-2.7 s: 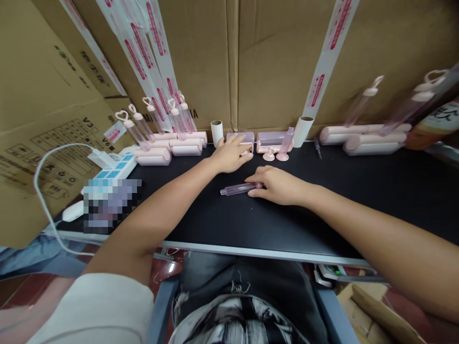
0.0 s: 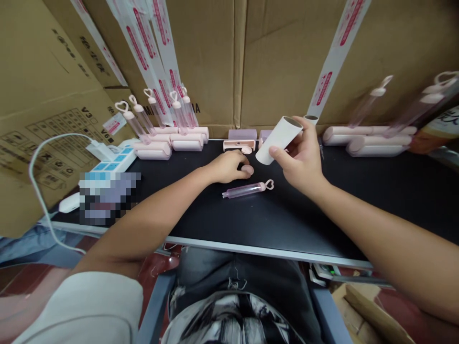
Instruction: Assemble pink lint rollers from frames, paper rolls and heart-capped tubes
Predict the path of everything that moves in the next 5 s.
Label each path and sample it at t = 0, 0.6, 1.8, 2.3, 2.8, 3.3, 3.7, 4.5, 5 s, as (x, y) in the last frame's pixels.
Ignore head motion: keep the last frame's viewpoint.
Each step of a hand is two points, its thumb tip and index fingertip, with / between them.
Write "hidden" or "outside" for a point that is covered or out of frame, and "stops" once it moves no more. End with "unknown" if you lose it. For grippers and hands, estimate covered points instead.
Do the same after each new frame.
white paper roll: (278, 140) (278, 140) (267, 150) (290, 132) (276, 143) (267, 150) (263, 152) (262, 150) hidden
round pink end cap: (247, 170) (248, 151) (259, 164) hidden hidden hidden hidden hidden hidden
round pink end cap: (247, 150) hidden hidden (248, 150) (248, 145) (249, 137) (261, 136) hidden hidden
left hand: (250, 175)/(249, 170) (256, 171)/(258, 145) (264, 174)/(261, 139) (245, 156)/(251, 154) (245, 172)/(240, 166) (250, 141)/(250, 136) (267, 142)/(262, 133) (267, 165)/(273, 132) (225, 152)/(232, 137)
right hand: (268, 148)/(286, 117) (269, 147)/(287, 116) (266, 145)/(266, 142) (271, 148)/(306, 99) (261, 159)/(283, 113) (259, 169)/(267, 124) (259, 171)/(266, 127) (255, 169)/(272, 122) unknown

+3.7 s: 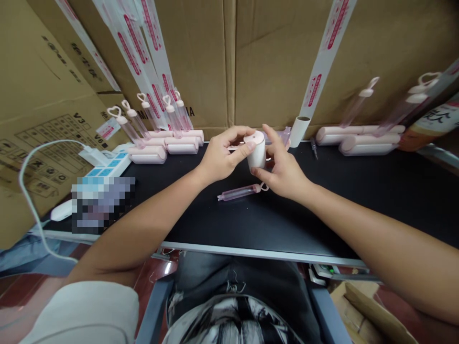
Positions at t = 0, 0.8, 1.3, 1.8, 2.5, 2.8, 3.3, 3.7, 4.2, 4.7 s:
white paper roll: (257, 155) (255, 153) hidden hidden (260, 152) (254, 159) (253, 162) (252, 165) (256, 162) (254, 165)
round pink end cap: (254, 139) hidden hidden hidden (265, 126) hidden hidden hidden hidden hidden
pink roller frame: hidden hidden (236, 146) (234, 150) (237, 174) (234, 177) (233, 177) (233, 173) (240, 175) (239, 179)
left hand: (259, 146)/(255, 136) (260, 168)/(265, 135) (220, 155)/(227, 140) (220, 160)/(223, 156) (241, 128)/(238, 143) (244, 128)/(240, 145) (248, 133)/(249, 139) (254, 144)/(256, 143) (250, 145)/(255, 146) (251, 137)/(247, 149)

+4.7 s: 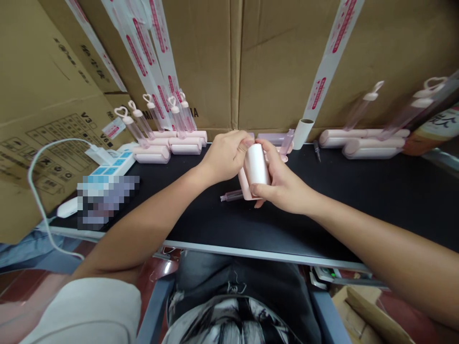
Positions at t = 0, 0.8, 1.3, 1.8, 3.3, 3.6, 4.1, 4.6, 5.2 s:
clear pink tube handle with heart cap: (235, 196) (235, 196) (235, 196) (237, 180) (243, 175) (242, 175) (242, 174) (247, 165) (254, 155)
white paper roll: (257, 166) (251, 172) (258, 143) (202, 149) (216, 150) (216, 151) (217, 151) (215, 152) (229, 127)
pink roller frame: (244, 180) (239, 172) (247, 155) (211, 157) (223, 171) (223, 172) (225, 169) (226, 156) (240, 137)
left hand: (256, 138)/(250, 150) (232, 117)/(260, 137) (250, 129)/(265, 136) (214, 123)/(217, 145) (243, 149)/(226, 147) (244, 151)/(226, 148) (242, 148)/(227, 149) (205, 115)/(225, 136) (235, 149)/(237, 136)
right hand: (247, 192)/(249, 142) (244, 197)/(252, 138) (257, 162)/(250, 142) (244, 189)/(242, 185) (250, 182)/(248, 174) (250, 183)/(247, 175) (246, 181)/(243, 174) (254, 171)/(250, 160) unknown

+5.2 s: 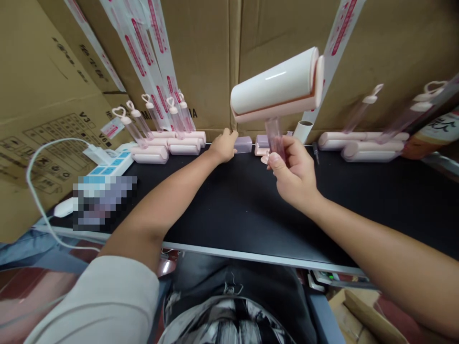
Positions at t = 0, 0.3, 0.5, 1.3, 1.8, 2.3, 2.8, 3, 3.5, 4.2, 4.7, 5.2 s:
clear pink tube handle with heart cap: (250, 157) (254, 153) (245, 161) (243, 163) (240, 165) (240, 166) (245, 170) (248, 178) (177, 128) (169, 124) (169, 131) (169, 131)
white paper roll: (227, 129) (234, 117) (224, 133) (221, 138) (217, 141) (219, 144) (229, 139) (210, 156) (186, 164) (181, 160) (175, 161) (175, 161)
pink roller frame: (237, 139) (244, 131) (234, 144) (233, 146) (228, 150) (227, 153) (239, 143) (219, 147) (186, 155) (183, 151) (176, 153) (176, 153)
translucent purple roller cover: (242, 144) (210, 111) (208, 117) (210, 124) (210, 133) (216, 139) (227, 136) (204, 158) (186, 166) (181, 162) (175, 163) (175, 163)
clear pink tube handle: (285, 145) (285, 145) (285, 145) (285, 145) (285, 145) (285, 145) (285, 145) (285, 145) (285, 145) (284, 145) (293, 139) (247, 171)
left hand: (234, 151)/(236, 138) (207, 124)/(204, 114) (202, 132)/(198, 116) (208, 142)/(206, 119) (203, 141)/(205, 124) (215, 144)/(220, 127) (234, 169)/(244, 150) (240, 173)/(247, 169) (184, 142)/(180, 129) (185, 131)/(162, 104) (222, 154)/(229, 136) (248, 176)/(251, 169)

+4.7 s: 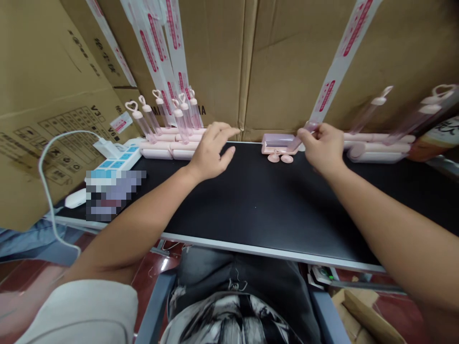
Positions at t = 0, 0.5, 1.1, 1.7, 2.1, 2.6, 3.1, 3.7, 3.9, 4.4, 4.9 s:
clear pink tube handle: (302, 137) (257, 167) (245, 163) (248, 166) (249, 170) (249, 176) (250, 176) (249, 185) (250, 183) (253, 180) (252, 178)
pink heart-shaped cap: hidden hidden (270, 155) (264, 163) (265, 170) (263, 175) (264, 176) (257, 185) (258, 183) (260, 180) (263, 180)
left hand: (233, 150)/(241, 132) (258, 172)/(261, 166) (248, 168)/(245, 162) (253, 172)/(250, 165) (255, 178)/(247, 170) (254, 182)/(245, 174) (255, 184)/(245, 174) (251, 191)/(244, 182) (252, 189)/(245, 180) (254, 188)/(245, 178) (255, 186)/(247, 175)
right hand: (298, 131)/(304, 137) (269, 153)/(269, 159) (268, 155)/(275, 154) (256, 170)/(260, 164) (254, 178)/(263, 183) (257, 180)/(265, 187) (256, 181)/(269, 188) (253, 190)/(265, 194) (253, 187)/(266, 192) (253, 173)/(263, 191) (254, 171)/(265, 189)

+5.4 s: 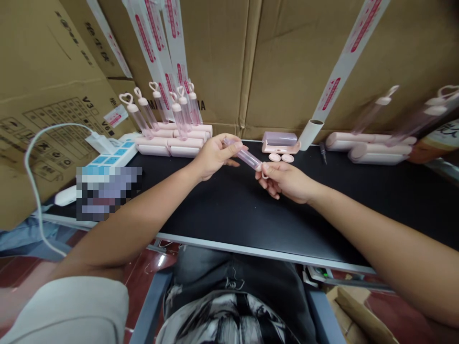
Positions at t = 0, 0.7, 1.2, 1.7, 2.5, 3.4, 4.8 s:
clear pink tube handle: (245, 156) (236, 172) (235, 171) (231, 173) (225, 176) stops
pink heart-shaped cap: (263, 170) hidden hidden hidden (205, 183) (205, 183) hidden
white paper roll: (310, 134) (309, 135) (312, 136) (275, 139) (245, 144) (250, 146) (256, 145)
round pink end cap: (287, 158) (287, 158) (287, 158) (287, 158) (286, 162) (279, 153) (276, 142)
left hand: (246, 142)/(237, 142) (239, 179)/(232, 173) (240, 178)/(232, 171) (258, 164)/(246, 128) (242, 143)/(228, 133) (245, 144)/(235, 140) (250, 141)/(238, 141)
right hand: (256, 164)/(257, 178) (311, 136)/(316, 121) (318, 135)/(319, 128) (291, 135)/(297, 139) (280, 166)/(283, 160) (272, 157)/(290, 160) (268, 159)/(277, 144)

